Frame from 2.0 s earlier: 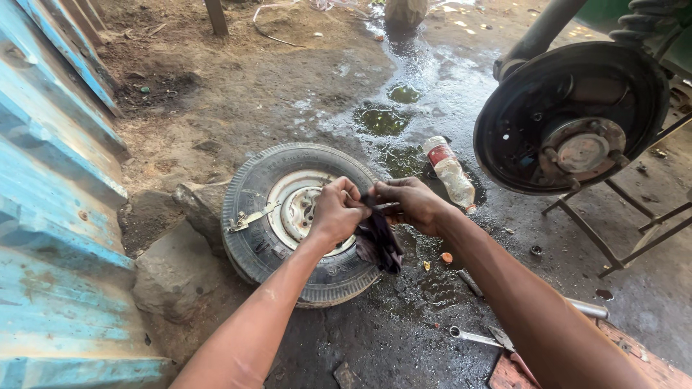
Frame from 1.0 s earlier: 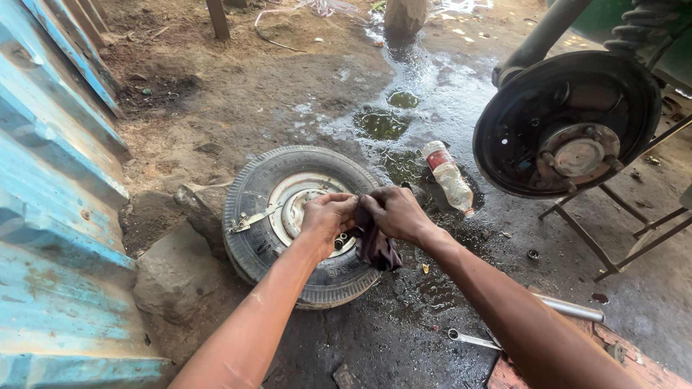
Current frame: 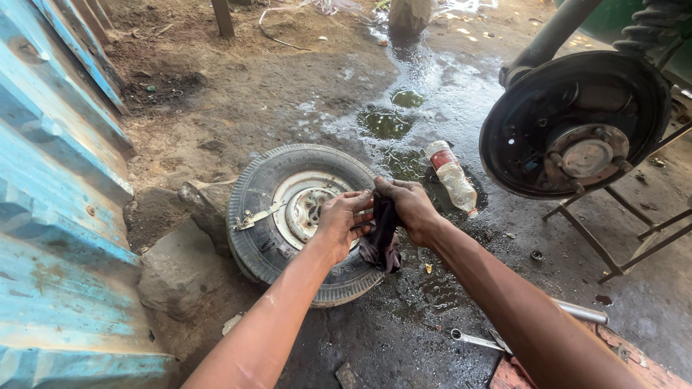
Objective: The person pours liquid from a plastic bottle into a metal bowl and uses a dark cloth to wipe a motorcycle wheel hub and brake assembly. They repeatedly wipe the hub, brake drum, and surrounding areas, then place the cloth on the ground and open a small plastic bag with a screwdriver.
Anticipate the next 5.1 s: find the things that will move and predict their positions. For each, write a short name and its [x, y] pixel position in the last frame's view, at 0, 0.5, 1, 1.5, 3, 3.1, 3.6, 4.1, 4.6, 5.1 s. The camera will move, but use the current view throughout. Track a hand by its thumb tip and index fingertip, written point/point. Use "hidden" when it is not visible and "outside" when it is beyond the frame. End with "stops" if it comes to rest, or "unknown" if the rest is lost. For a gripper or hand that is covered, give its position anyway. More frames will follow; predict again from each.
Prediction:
dark cloth rag: [382, 236] [379, 240] [378, 236] [378, 238] [376, 243] [377, 242] [376, 244] [370, 240] [364, 229] [395, 211]
left hand: [366, 193]/[368, 195] [361, 192]/[360, 202] [358, 194]/[366, 203] [345, 199]/[357, 202] [309, 250]/[318, 244] [320, 245]/[326, 236] [333, 239]/[340, 240] [340, 222]/[346, 204] [355, 213]/[361, 207] [378, 191]/[400, 200]
right hand: [379, 182]/[373, 196] [374, 204]/[369, 204] [375, 184]/[371, 208] [371, 188]/[366, 208] [377, 203]/[378, 217] [380, 198]/[377, 212] [383, 215]/[387, 227] [378, 238]/[372, 231] [366, 215]/[359, 214] [397, 195]/[410, 218]

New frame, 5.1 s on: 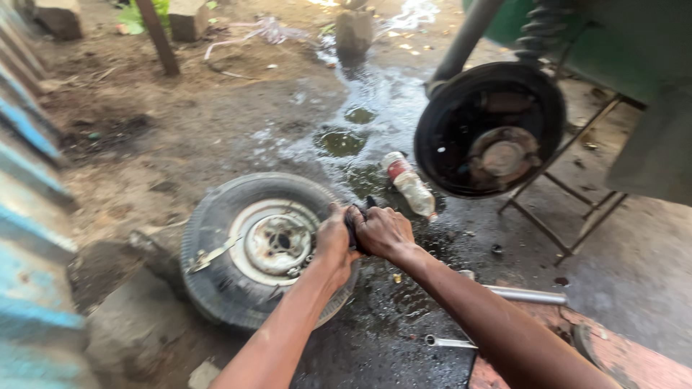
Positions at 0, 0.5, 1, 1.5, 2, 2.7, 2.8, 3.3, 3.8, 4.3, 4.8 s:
dark cloth rag: [353, 225] [384, 230] [460, 238] [553, 91] [540, 122] [515, 200] [576, 156] [474, 82] [459, 113] [445, 140] [437, 148]
small metal brake piston: hidden hidden [408, 258] [497, 95] hidden hidden hidden hidden hidden hidden hidden
left hand: [334, 208]/[356, 214] [367, 207]/[386, 210] [409, 226]/[416, 233] [507, 95]/[511, 88] [511, 99]/[493, 92] [460, 64]/[447, 91] [445, 59]/[435, 89] [440, 55]/[435, 91] [426, 68]/[425, 97] [407, 71]/[406, 101] [403, 81]/[404, 105]
right hand: [351, 209]/[368, 229] [386, 220]/[386, 212] [459, 222]/[454, 219] [543, 136]/[541, 84] [551, 124]/[543, 104] [533, 198]/[521, 178] [574, 158]/[566, 135] [471, 107]/[475, 105] [451, 118]/[466, 85] [438, 176]/[437, 142] [427, 172]/[429, 156]

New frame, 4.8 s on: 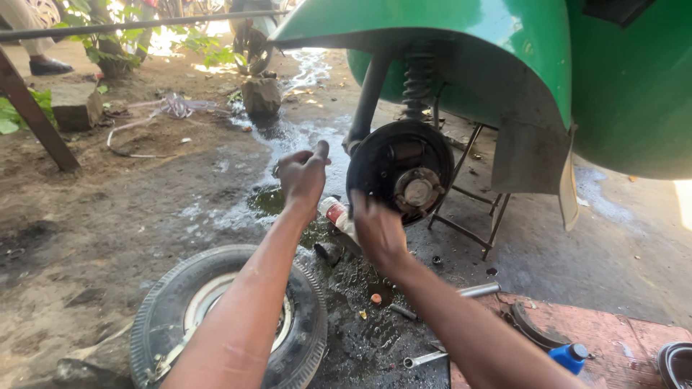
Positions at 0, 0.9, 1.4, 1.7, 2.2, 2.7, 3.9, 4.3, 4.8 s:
dark cloth rag: [365, 192] [358, 187] [362, 183] [396, 225] [420, 230] [381, 238] [435, 218] [426, 225] [417, 222]
left hand: [324, 146]/[330, 165] [324, 146]/[329, 166] [326, 155]/[331, 175] [329, 161]/[333, 181] [345, 170]/[348, 189] [348, 175]/[349, 196] [347, 178]/[347, 200] [346, 181]/[345, 202] [356, 180]/[356, 198]
right hand: [363, 215]/[361, 200] [361, 222]/[355, 201] [361, 221]/[362, 192] [406, 239]/[391, 228] [418, 233]/[420, 218] [377, 244]/[380, 226] [431, 225]/[415, 212] [429, 230]/[420, 222] [409, 220]/[433, 197]

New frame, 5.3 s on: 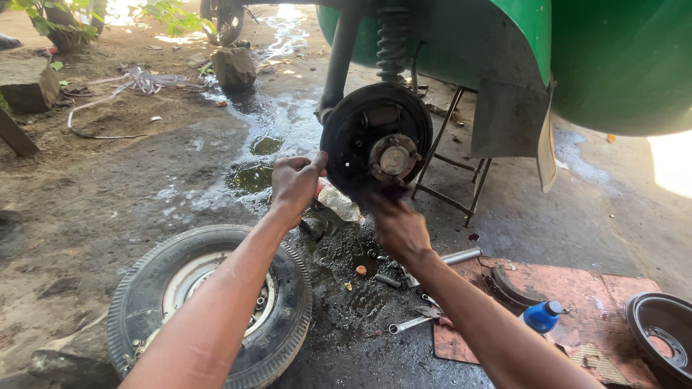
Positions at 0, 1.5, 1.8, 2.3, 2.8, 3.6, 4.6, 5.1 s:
dark cloth rag: [383, 198] [368, 206] [356, 163] [366, 197] [354, 190] [390, 185] [381, 196] [383, 193]
left hand: [322, 157]/[323, 178] [328, 160]/[324, 179] [328, 163]/[323, 183] [317, 163]/[316, 181] [315, 167]/[312, 189] [346, 166]/[339, 166] [373, 202]/[371, 187] [377, 198]/[376, 185]
right hand: [377, 213]/[366, 196] [361, 216]/[358, 208] [362, 202]/[362, 160] [379, 217]/[371, 192] [375, 206]/[371, 184] [434, 180]/[434, 169] [398, 191]/[396, 179] [398, 185]/[402, 168]

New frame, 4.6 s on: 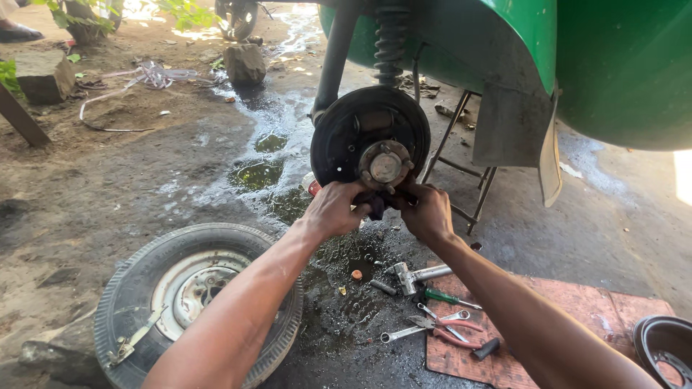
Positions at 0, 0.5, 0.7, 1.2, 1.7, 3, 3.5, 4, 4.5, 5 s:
dark cloth rag: [377, 202] [379, 199] [381, 198] [375, 231] [454, 150] [406, 144] [329, 190] [342, 207] [379, 232] [360, 220]
left hand: [368, 209]/[367, 192] [373, 204]/[372, 190] [374, 197]/[368, 187] [371, 255]/[369, 244] [349, 161]/[345, 156] [383, 118]/[382, 126] [301, 118]/[312, 124] [359, 125]/[357, 126] [375, 112]/[358, 129] [350, 123]/[353, 130]
right hand: [396, 197]/[395, 185] [396, 191]/[400, 174] [400, 190]/[398, 181] [388, 229]/[379, 223] [464, 146]/[450, 144] [419, 124]/[404, 111] [416, 112]/[407, 102] [431, 126]/[421, 116] [447, 125]/[436, 117] [468, 129]/[457, 123]

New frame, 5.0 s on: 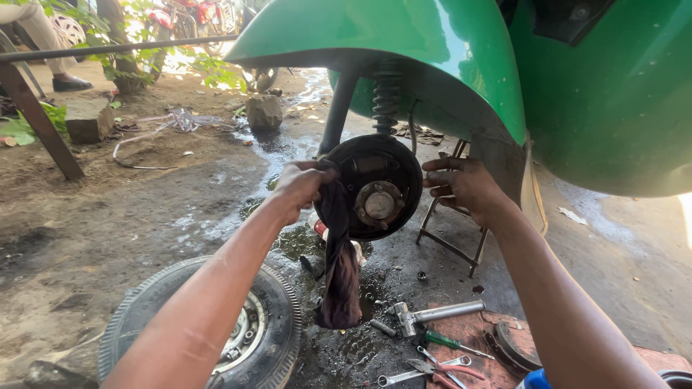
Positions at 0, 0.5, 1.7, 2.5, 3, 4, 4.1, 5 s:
dark cloth rag: [338, 254] [340, 233] [322, 246] [346, 239] [341, 220] [391, 204] [386, 205] [346, 201]
left hand: [332, 169]/[335, 175] [351, 173]/[344, 161] [323, 145]/[322, 158] [363, 192]/[346, 191] [349, 160]/[349, 161] [400, 206]/[391, 207] [387, 203]/[380, 202] [351, 161]/[330, 160]
right hand: [434, 177]/[426, 171] [386, 179]/[385, 166] [410, 162]/[414, 161] [415, 176]/[415, 171] [385, 162]/[377, 159] [444, 136]/[435, 141] [446, 145]/[438, 147] [371, 146]/[376, 123]

